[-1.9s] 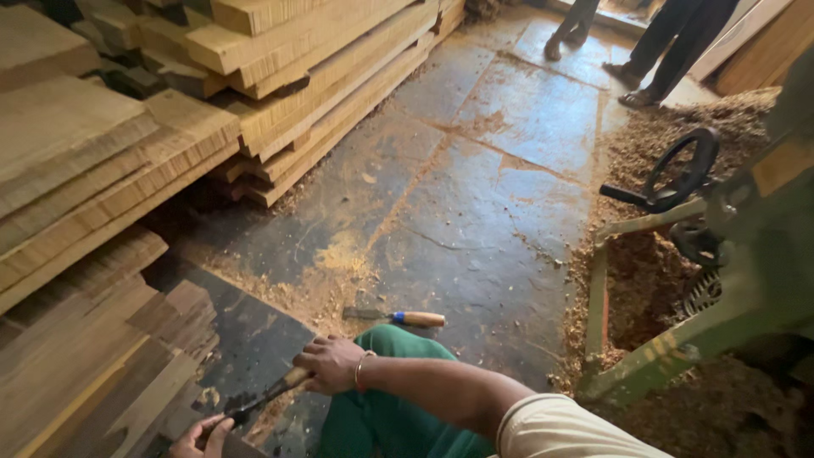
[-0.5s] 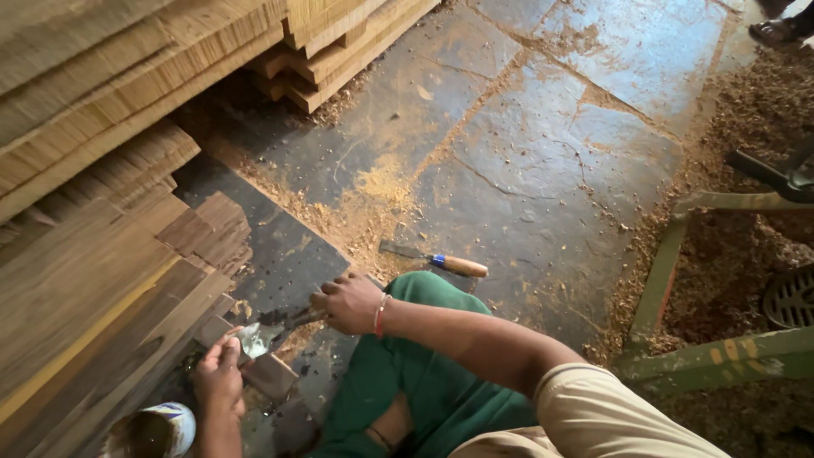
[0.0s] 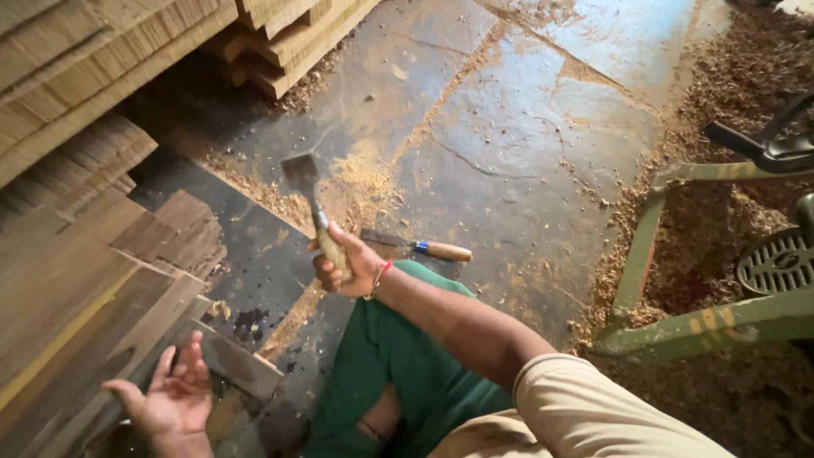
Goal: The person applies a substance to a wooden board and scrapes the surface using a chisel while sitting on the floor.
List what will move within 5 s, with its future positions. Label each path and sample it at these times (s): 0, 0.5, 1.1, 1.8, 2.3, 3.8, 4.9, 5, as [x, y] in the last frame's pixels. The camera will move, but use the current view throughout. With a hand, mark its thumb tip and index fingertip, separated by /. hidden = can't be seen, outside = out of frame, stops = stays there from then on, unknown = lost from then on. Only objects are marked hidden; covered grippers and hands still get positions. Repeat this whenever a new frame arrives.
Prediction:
wide chisel with wooden handle: [319, 219] [273, 333] [284, 339] [293, 346] [290, 340] [278, 324] [282, 332] [289, 319]
left hand: [103, 386]/[172, 350] [226, 362]/[225, 350] [235, 377]/[216, 381] [306, 345]/[291, 335] [298, 335]/[289, 343] [301, 313]/[282, 317] [303, 318]/[288, 319] [311, 314]/[294, 316]
right hand: [332, 239]/[317, 246] [308, 321]/[301, 304] [305, 334]/[300, 320] [302, 347]/[294, 334] [322, 292]/[322, 291] [490, 118]/[480, 109] [300, 327]/[289, 314] [305, 323]/[295, 306]

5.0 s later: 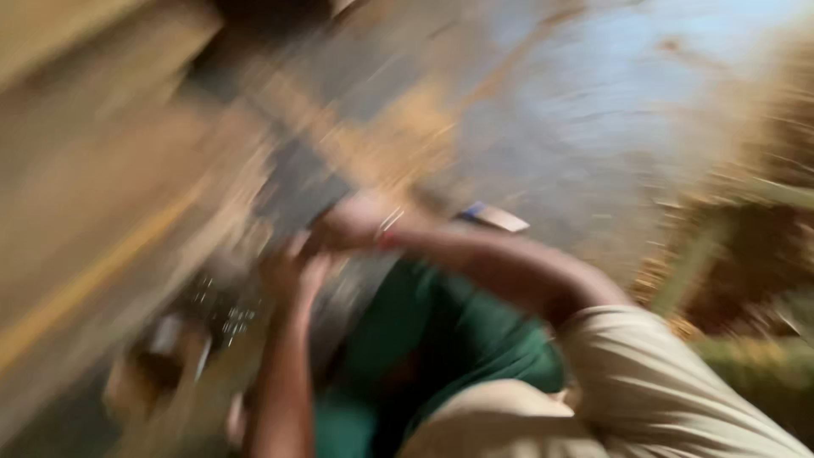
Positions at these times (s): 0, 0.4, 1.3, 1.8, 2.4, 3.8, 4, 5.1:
wide chisel with wooden handle: [309, 244] [314, 276] [310, 272] [299, 259] [274, 237] [285, 234] [285, 246] [287, 245]
left hand: [331, 243]/[312, 242] [326, 251]/[306, 256] [334, 261]/[312, 263] [319, 253]/[290, 248] [297, 237]/[278, 229] [213, 266]/[218, 259] [222, 275]/[224, 271] [224, 254]/[234, 266]
right hand: [327, 251]/[317, 232] [327, 267]/[319, 256] [315, 260]/[297, 258] [301, 254]/[308, 247] [291, 240]/[273, 233] [333, 249]/[328, 222] [333, 256]/[326, 226] [330, 235]/[325, 220]

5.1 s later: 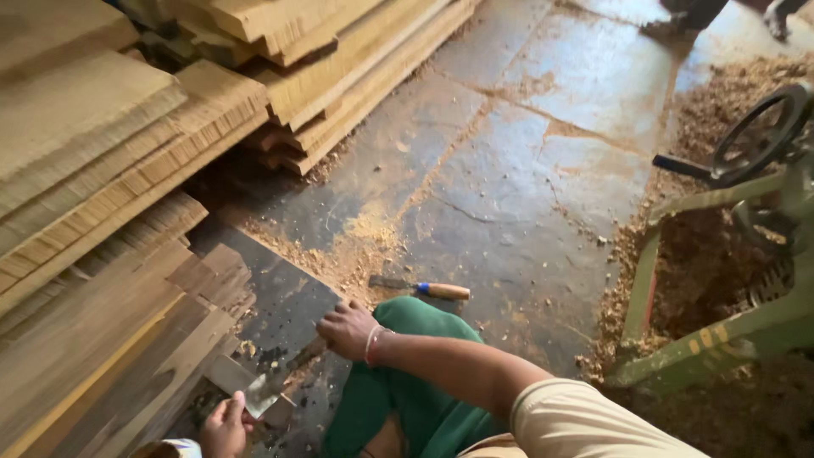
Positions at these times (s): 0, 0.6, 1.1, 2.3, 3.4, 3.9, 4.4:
wide chisel with wooden handle: [295, 364] [293, 363] [288, 357] [284, 354] [284, 349] [282, 346] [280, 357]
left hand: [241, 383]/[252, 395] [242, 383]/[244, 387] [236, 374]/[238, 377] [254, 373]/[236, 374] unknown

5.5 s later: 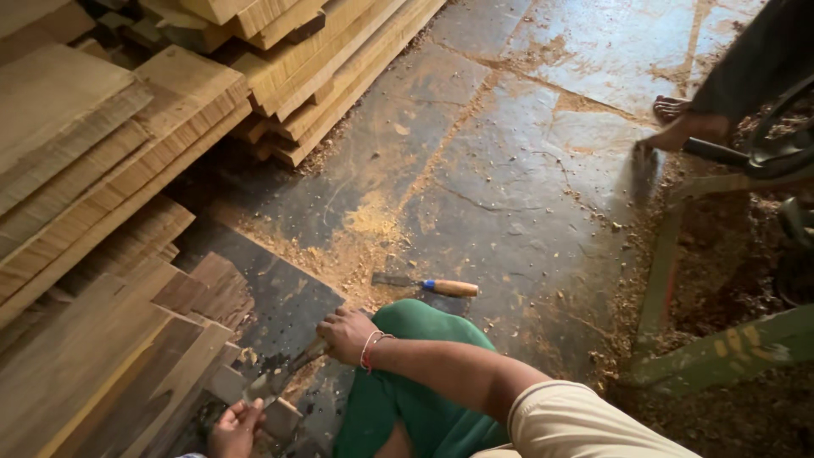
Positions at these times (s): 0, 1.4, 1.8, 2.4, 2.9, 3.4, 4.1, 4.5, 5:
wide chisel with wooden handle: [294, 365] [293, 362] [289, 373] [287, 395] [294, 399] [297, 399] [319, 370] [329, 364] [333, 360]
left hand: [259, 393]/[256, 395] [252, 382]/[257, 395] [247, 386]/[251, 397] [256, 419]/[242, 406] [251, 431]/[246, 414] [260, 427]/[250, 413] [279, 416]/[276, 408] [291, 418]/[292, 415] [292, 410]/[292, 406]
right hand: [329, 353]/[325, 337] [328, 349]/[324, 333] [325, 358]/[320, 342] [318, 384]/[314, 371] [314, 404]/[309, 391] [307, 406]/[300, 400] [317, 384]/[309, 380] [323, 379]/[315, 376] [329, 379]/[321, 375]

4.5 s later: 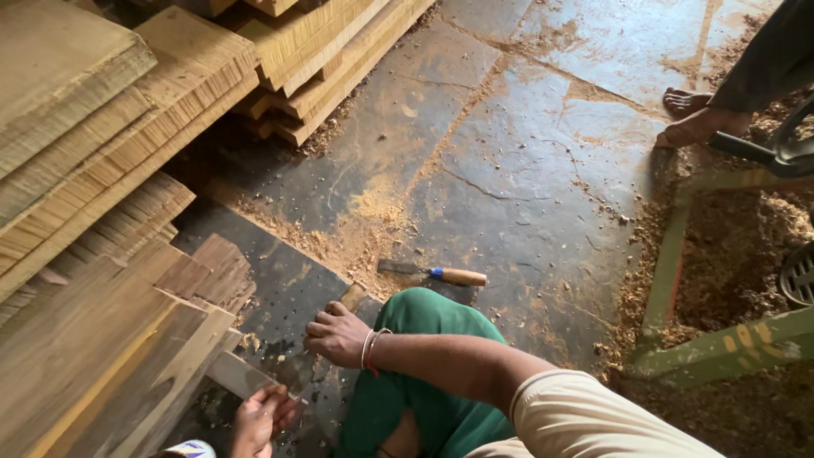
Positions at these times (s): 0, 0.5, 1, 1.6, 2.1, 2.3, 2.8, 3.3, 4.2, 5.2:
wide chisel with wooden handle: [323, 336] [329, 332] [312, 354] [295, 366] [294, 356] [293, 353] [323, 373] [320, 367] [331, 371] [299, 350]
left hand: [282, 386]/[283, 384] [283, 378]/[283, 375] [271, 420]/[256, 421] [323, 430]/[265, 415] [326, 424]/[262, 400] [327, 434]/[258, 405] [337, 452]/[270, 412] [343, 441]/[272, 412] [343, 448]/[274, 417] [317, 419]/[251, 391]
right hand: [318, 349]/[311, 347] [324, 350]/[316, 345] [312, 367]/[296, 371] [293, 380]/[271, 383] [289, 368]/[268, 382] [293, 369]/[273, 381] [318, 385]/[306, 386] [304, 381]/[288, 384] [319, 383]/[301, 391] [298, 368]/[284, 374]

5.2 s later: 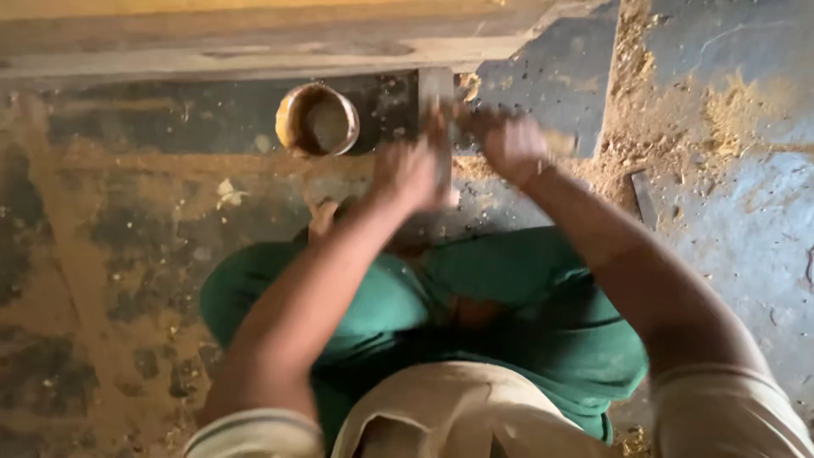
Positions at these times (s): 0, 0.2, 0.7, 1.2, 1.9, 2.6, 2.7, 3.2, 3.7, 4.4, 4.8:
wide chisel with wooden handle: [504, 130] [513, 127] [507, 177] [498, 149] [495, 144] [494, 153] [493, 168] [488, 153] [482, 122] [487, 171] [480, 146]
left hand: [454, 201]/[439, 115] [413, 132]/[416, 103] [334, 130]/[327, 126] [428, 116]/[428, 125] [458, 215]/[443, 150] [466, 230]/[437, 155] [463, 247]/[435, 168] [457, 226]/[431, 149] [455, 203]/[430, 126] [459, 233]/[428, 153] [456, 216]/[428, 137]
right hand: [479, 138]/[463, 127] [497, 124]/[480, 109] [487, 166]/[488, 177] [480, 148]/[479, 147] [474, 151]/[456, 131] [469, 145]/[444, 134] [472, 155]/[441, 143] [466, 156]/[444, 144] [461, 136]/[448, 129] [476, 163]/[444, 150] [474, 154]/[446, 144]

